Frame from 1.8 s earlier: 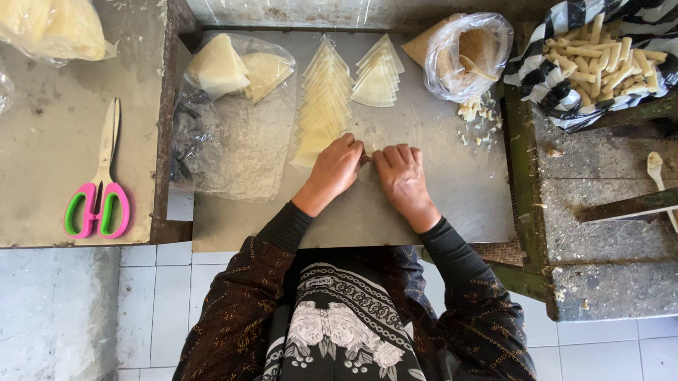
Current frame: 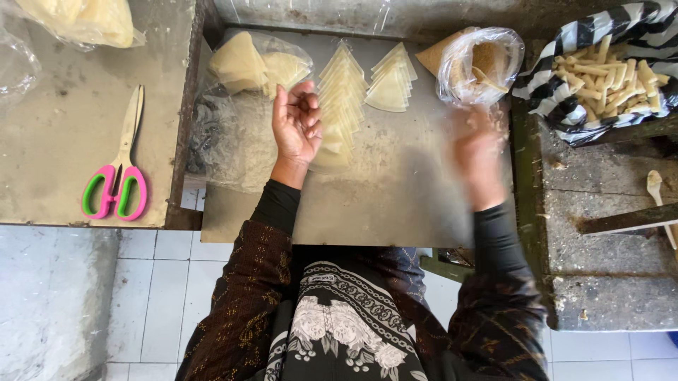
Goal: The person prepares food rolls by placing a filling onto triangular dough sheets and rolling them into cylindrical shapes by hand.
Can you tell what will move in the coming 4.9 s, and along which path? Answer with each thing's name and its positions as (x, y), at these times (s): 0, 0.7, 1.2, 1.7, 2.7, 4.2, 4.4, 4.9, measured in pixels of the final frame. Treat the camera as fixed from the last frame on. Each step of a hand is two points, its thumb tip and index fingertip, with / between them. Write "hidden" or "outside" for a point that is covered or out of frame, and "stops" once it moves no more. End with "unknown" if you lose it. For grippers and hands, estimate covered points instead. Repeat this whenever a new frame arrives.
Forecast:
small pale plastic spoon: (487, 79) (487, 79) (487, 79) (487, 79) (483, 80) (396, 156) stops
triangular dough sheet: (333, 153) (323, 152) (430, 83) (378, 146) (386, 155) stops
left hand: (279, 85)/(309, 87) (286, 84)/(311, 91) (322, 97)/(338, 107) (368, 138)/(360, 137) (372, 154)/(368, 150) (365, 152)/(363, 145) stops
right hand: (471, 116)/(460, 113) (339, 157)/(337, 149) (435, 95)/(432, 95) (384, 165)/(380, 158) (493, 89)/(497, 85) (419, 160)/(415, 156) stops

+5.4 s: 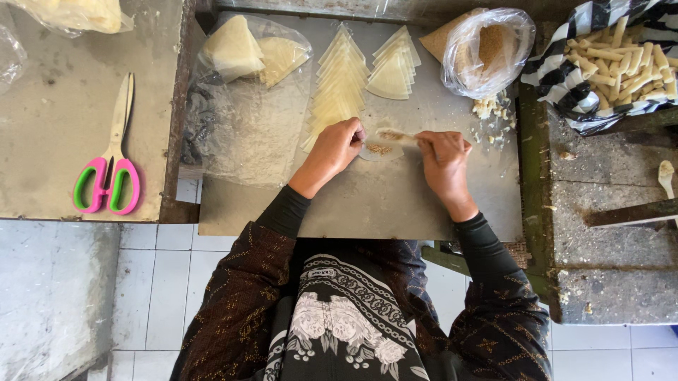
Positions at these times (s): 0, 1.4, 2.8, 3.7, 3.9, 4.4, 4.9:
small pale plastic spoon: (397, 135) (489, 65) stops
left hand: (360, 143)/(358, 136) (369, 147)/(366, 137) (373, 151)/(368, 140) (375, 166)/(372, 150) (375, 156)/(373, 148) (374, 157)/(373, 151) (376, 150)/(371, 143)
right hand: (422, 141)/(421, 136) (400, 155)/(399, 149) (394, 149)/(393, 139) (388, 156)/(385, 147) stops

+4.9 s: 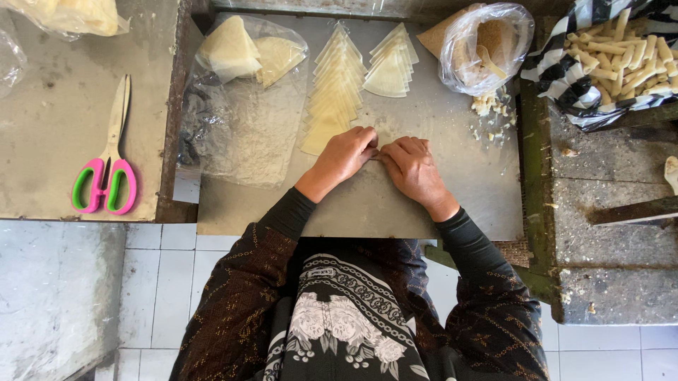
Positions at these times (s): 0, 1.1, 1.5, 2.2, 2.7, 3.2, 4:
right hand: (385, 159)/(385, 153) (383, 157)/(385, 150) (384, 151)/(384, 147) (387, 148)/(388, 143) (388, 146)/(387, 141) (389, 160)/(387, 151) (388, 150)/(389, 126)

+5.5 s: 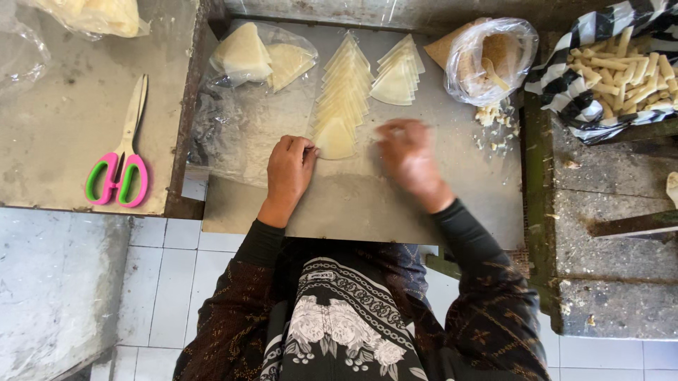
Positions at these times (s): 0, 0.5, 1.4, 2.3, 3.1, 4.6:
small pale plastic spoon: (494, 76) (494, 76) (494, 76) (498, 67) (507, 66) (398, 144)
triangular dough sheet: (335, 143) (322, 148) (395, 142) (394, 146) stops
left hand: (317, 150)/(310, 146) (318, 149)/(313, 139) (375, 135)/(373, 129) (377, 148)/(374, 135) (372, 145)/(368, 133) (372, 146)/(368, 138)
right hand: (384, 145)/(381, 130) (333, 146)/(334, 140) (386, 159)/(382, 150) (505, 80)/(511, 77) (528, 81)/(524, 81) (422, 149)/(422, 145)

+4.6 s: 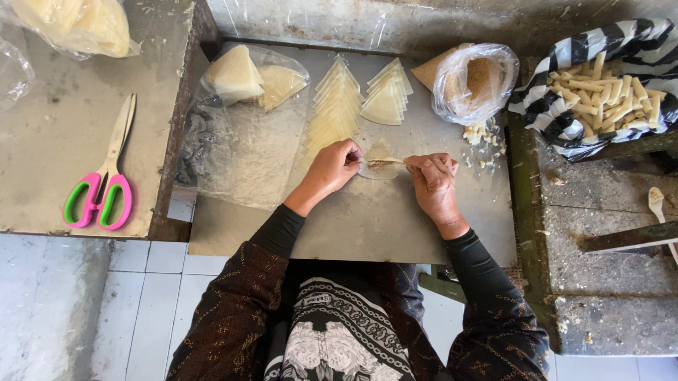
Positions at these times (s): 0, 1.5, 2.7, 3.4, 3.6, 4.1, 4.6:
small pale plastic spoon: (387, 161) (472, 93) stops
left hand: (361, 164)/(357, 156) (363, 158)/(362, 152) (366, 167)/(366, 156) (369, 167)/(368, 159) (370, 169)/(369, 162) stops
right hand: (409, 166)/(409, 162) (405, 179)/(400, 164) (382, 170)/(383, 161) stops

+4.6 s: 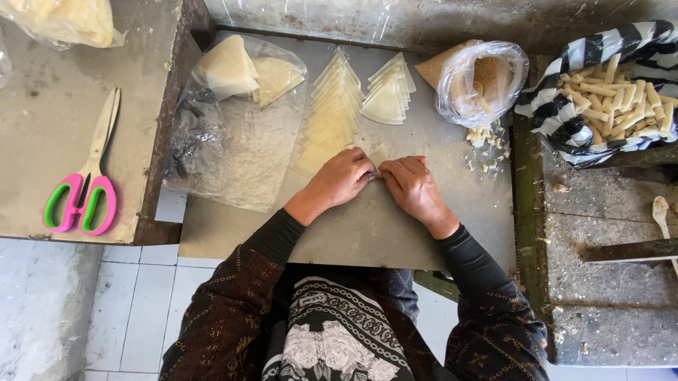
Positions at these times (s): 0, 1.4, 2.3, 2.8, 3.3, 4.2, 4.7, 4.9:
triangular dough sheet: (378, 161) (376, 163) (375, 163) (374, 160) (374, 148) (401, 128) hidden hidden
left hand: (372, 177)/(371, 171) (371, 168)/(368, 163) (371, 160)/(365, 157) (372, 162)/(366, 158) (363, 146)/(360, 143) (309, 143)/(304, 142) (297, 164)/(285, 162) (300, 168)/(288, 164)
right hand: (386, 173)/(385, 168) (380, 171)/(381, 166) (382, 169)/(383, 164) (382, 166)/(382, 161) (374, 161)/(382, 131) (411, 135)/(410, 128) (616, 84)/(638, 66) (450, 129)/(452, 111)

